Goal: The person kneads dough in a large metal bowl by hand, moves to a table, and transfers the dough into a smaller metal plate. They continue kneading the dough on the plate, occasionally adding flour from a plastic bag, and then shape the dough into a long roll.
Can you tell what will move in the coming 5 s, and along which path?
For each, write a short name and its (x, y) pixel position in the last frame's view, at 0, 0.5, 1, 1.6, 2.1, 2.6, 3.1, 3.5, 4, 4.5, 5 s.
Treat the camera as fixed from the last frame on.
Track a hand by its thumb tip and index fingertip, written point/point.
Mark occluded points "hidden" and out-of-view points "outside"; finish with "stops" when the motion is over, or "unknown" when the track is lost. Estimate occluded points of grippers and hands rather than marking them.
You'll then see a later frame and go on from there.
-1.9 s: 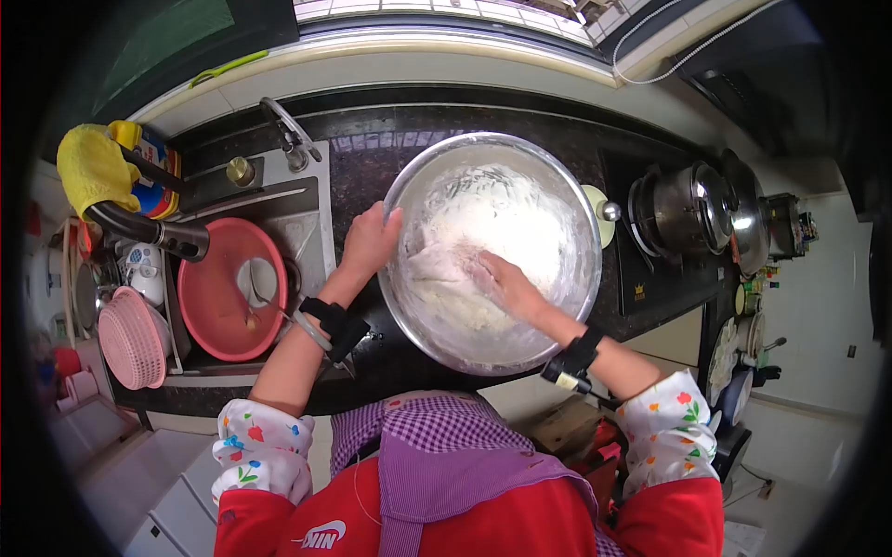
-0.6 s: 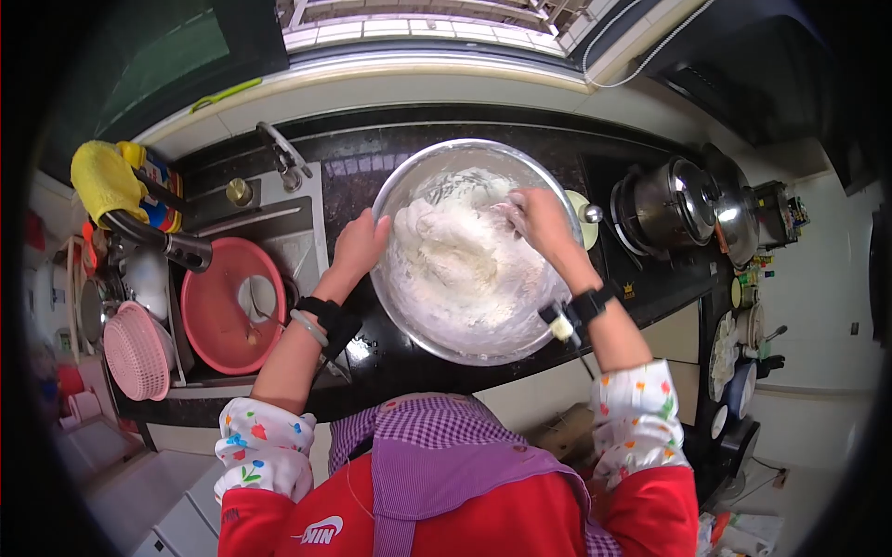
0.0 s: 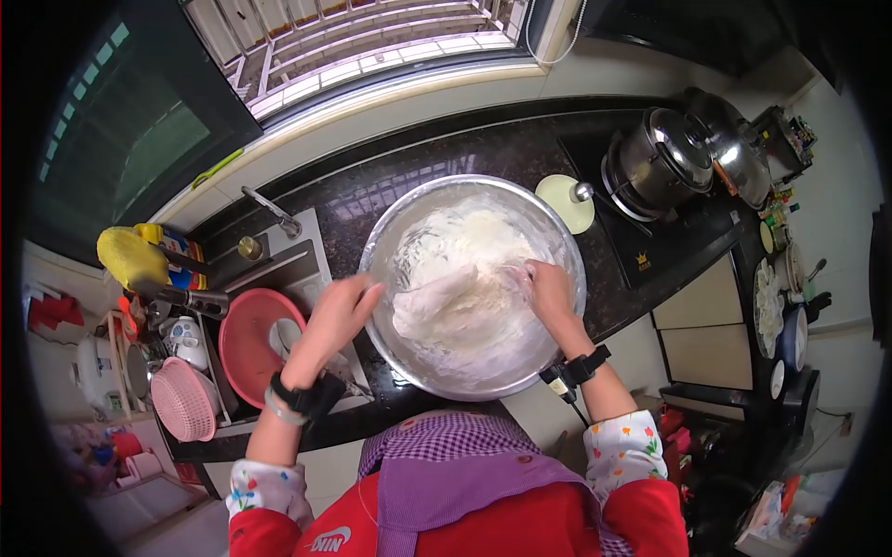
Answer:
large metal bowl: (472, 287) (477, 287) (487, 283) (484, 287) (486, 287) (488, 274) (477, 283) (477, 287) (481, 284) (481, 276) (474, 283)
lump of white dough: (446, 301) (472, 301) (487, 304) (458, 308) (478, 313) (482, 305) (472, 302) (464, 306) (482, 311) (483, 300) (472, 295)
left hand: (381, 290)/(370, 296) (473, 274)/(458, 277) (501, 301)/(516, 278) (462, 275)/(446, 265) (483, 324)/(480, 309) (489, 325)/(510, 317) (460, 264)/(459, 255) (448, 320)/(428, 291) (509, 311)/(506, 280) (522, 285)/(532, 259) (413, 269)/(414, 232)
right hand: (512, 273)/(525, 275) (535, 308)/(540, 303) (541, 317)/(543, 315) (538, 314)/(542, 314) (540, 315)/(543, 317) (540, 316)/(544, 308) (535, 317)/(540, 313) (535, 313)/(541, 315) (537, 315)/(543, 317) (534, 319)/(542, 317) (464, 271)/(467, 260)

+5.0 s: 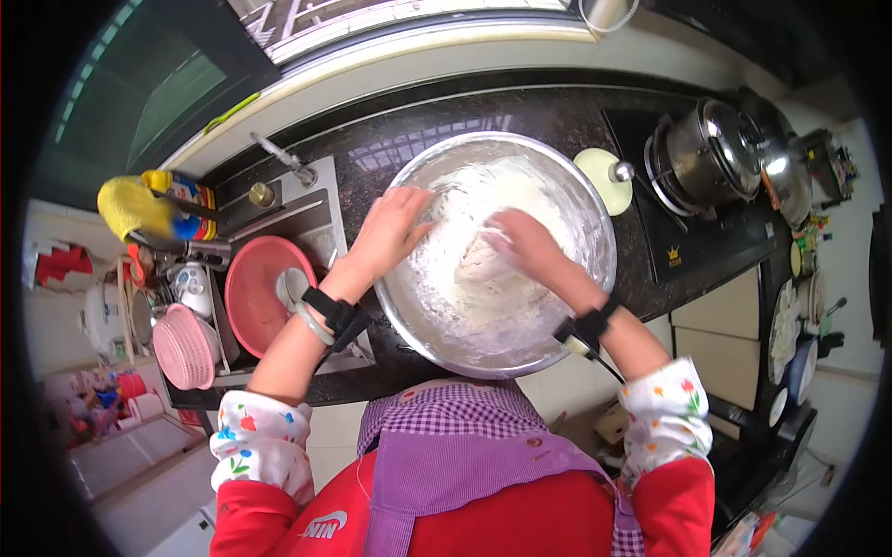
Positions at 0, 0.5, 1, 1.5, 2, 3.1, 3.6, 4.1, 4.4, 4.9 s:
large metal bowl: (495, 255) (489, 254) (490, 236) (494, 235) (490, 233) (494, 235) (491, 228) (492, 233) (494, 240) (491, 240)
lump of white dough: (491, 267) (492, 276) (477, 248) (490, 238) (452, 262) (465, 258) (468, 255) (470, 236) (491, 243) (467, 268)
left hand: (430, 232)/(434, 192) (395, 228)/(379, 218) (400, 221)/(387, 220) (403, 219)/(390, 216) (402, 217)/(389, 217) (403, 215)/(390, 214) (403, 220)/(389, 219) (404, 220)/(390, 219) (402, 245)/(391, 244) (400, 249)/(390, 249)
right hand: (485, 240)/(490, 228) (493, 307)/(480, 279) (453, 238)/(457, 223) (495, 190)/(506, 192) (466, 262)/(467, 248) (479, 255)/(479, 242) (479, 257)/(473, 233) (466, 165)/(475, 169) (509, 190)/(522, 195) (460, 260)/(471, 255)

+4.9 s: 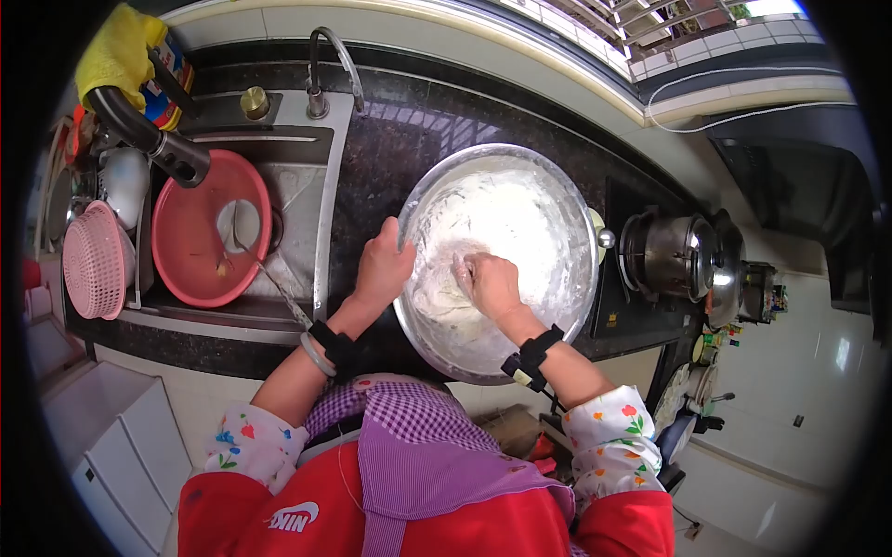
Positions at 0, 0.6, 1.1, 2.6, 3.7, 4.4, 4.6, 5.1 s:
large metal bowl: (496, 263) (503, 253) (501, 268) (509, 249) (522, 268) (533, 262) stops
lump of white dough: (457, 277) (464, 261) (462, 267) (483, 252) (482, 289) (487, 270) (492, 267) (496, 278)
left hand: (410, 240)/(397, 235) (412, 241)/(398, 237) (402, 264)/(376, 261) (421, 220)/(412, 196) (511, 268)/(497, 264) (527, 246)/(534, 239) (531, 240)/(511, 230) (524, 268)/(545, 259)
right hand: (459, 270)/(468, 267) (476, 209)/(485, 191) (498, 235)/(506, 240) (505, 192)/(498, 190) (539, 321)/(541, 317) stops

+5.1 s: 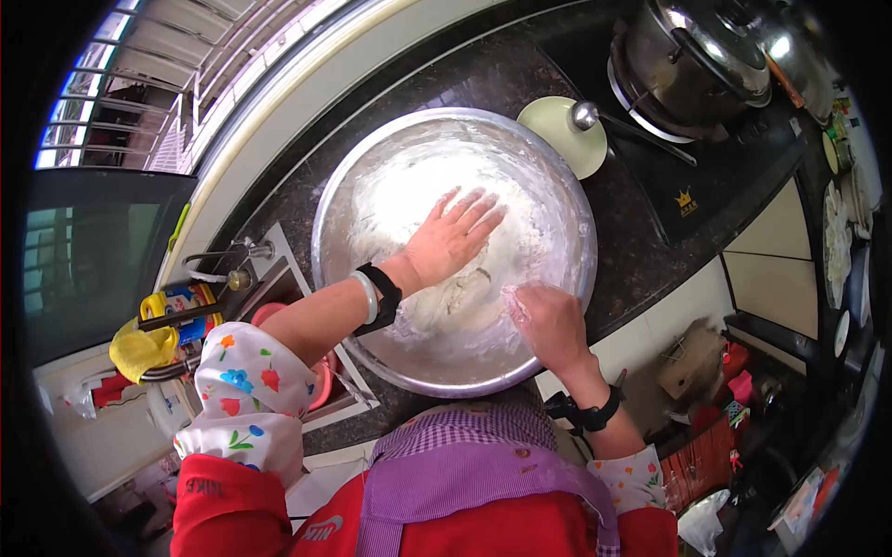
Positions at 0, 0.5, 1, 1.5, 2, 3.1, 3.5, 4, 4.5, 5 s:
large metal bowl: (454, 252) (454, 240) (450, 258) (450, 238) (441, 256) (436, 255) (421, 262) (426, 258) (413, 264) (410, 268)
lump of white dough: (454, 278) (452, 259) (446, 287) (453, 275) (433, 269) (431, 275) (462, 280) (449, 285) (433, 283) (450, 263)
left hand: (483, 243)/(500, 214) (490, 218)/(513, 184) (461, 266)/(441, 277) (487, 246)/(510, 215) (422, 209)/(423, 188) (417, 382)/(405, 373) (419, 382)/(409, 374) (421, 381)/(410, 371) (421, 371)/(412, 362) (422, 371)/(410, 361)
right hand: (517, 306)/(517, 297) (518, 311)/(524, 305) (514, 302)/(520, 298) (515, 308)/(517, 299) (503, 283)/(506, 271) (415, 241)/(408, 218) (444, 253)/(436, 224) (426, 269)/(421, 240) (443, 312)/(401, 262) (511, 262)/(488, 250)

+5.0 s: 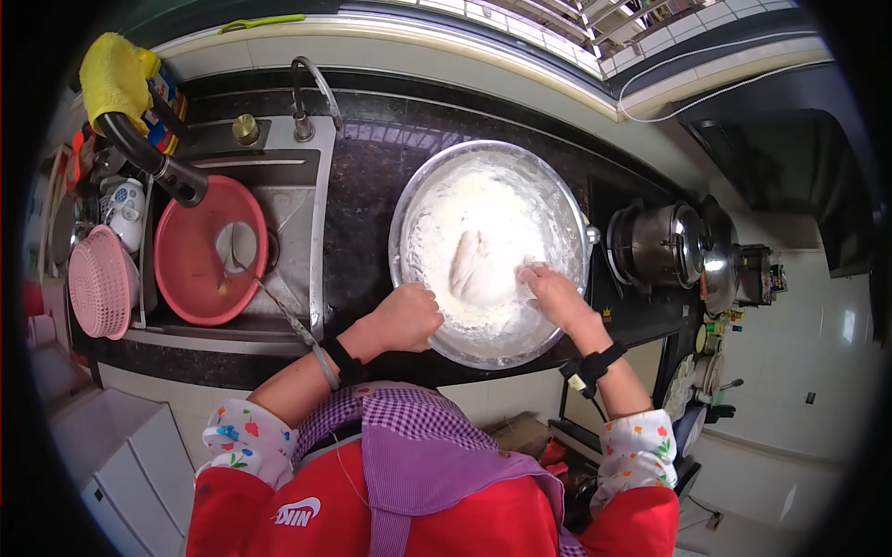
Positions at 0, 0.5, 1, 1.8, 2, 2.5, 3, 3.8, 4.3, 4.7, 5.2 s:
large metal bowl: (491, 255) (488, 249) (495, 232) (516, 235) stops
lump of white dough: (484, 267) (471, 276) (477, 228) (479, 235) (490, 232) (492, 202) (521, 155) (515, 146) (482, 138) (483, 150) (463, 234)
left hand: (428, 338)/(423, 325) (427, 340)/(426, 326) (440, 329)/(441, 318) (437, 249)/(443, 200) (466, 253)/(482, 200) (471, 217)/(470, 184) (491, 176)/(489, 142) (481, 171)/(485, 135) (448, 169)/(452, 126) (452, 183)/(455, 140) (454, 260)/(455, 214)
right hand: (534, 291)/(524, 275) (457, 281)/(461, 252) (482, 200)/(484, 192) (495, 236)/(507, 226) (496, 240)/(500, 211) (515, 218)/(515, 218) (494, 201)/(499, 194) (466, 227)/(464, 222) (494, 213)/(492, 208) (427, 302)/(417, 301) (448, 209)/(450, 216)

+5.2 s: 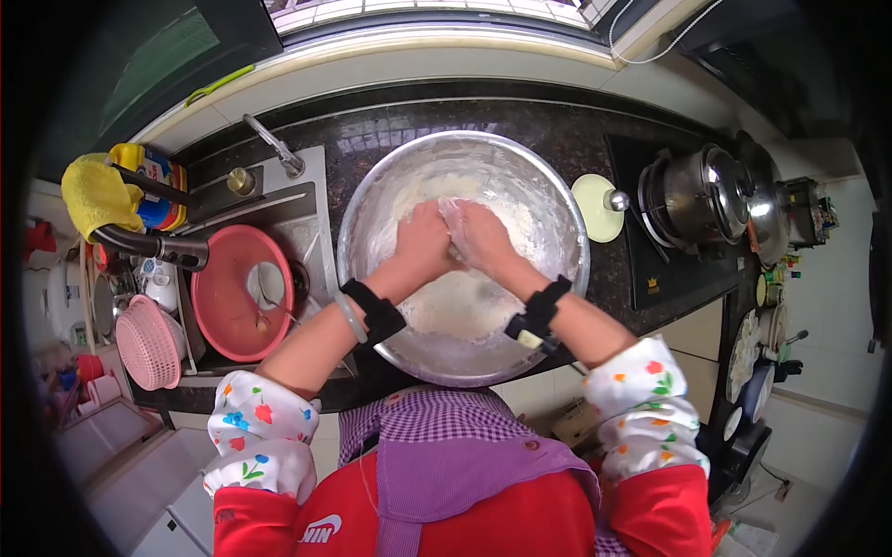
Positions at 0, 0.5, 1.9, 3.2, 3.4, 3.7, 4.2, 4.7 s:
large metal bowl: (463, 259) (463, 259) (467, 241) (472, 238) (471, 245) (468, 261) stops
lump of white dough: (452, 240) (422, 262) (420, 244) (424, 253) (424, 253) (424, 253) (415, 284) (423, 252)
left hand: (461, 263)/(452, 215) (400, 268)/(394, 238) (363, 235)/(335, 199) (363, 234)/(344, 204) (367, 265)/(342, 236) (369, 333)/(347, 299) (373, 217)/(363, 185) (373, 217)/(364, 185)
right hand: (441, 213)/(449, 217) (444, 250)/(448, 240) (431, 260)/(442, 242) (465, 166)/(466, 169) (518, 165)/(502, 162) (508, 189)/(506, 195) (441, 259)/(454, 238) (444, 220)/(449, 206)

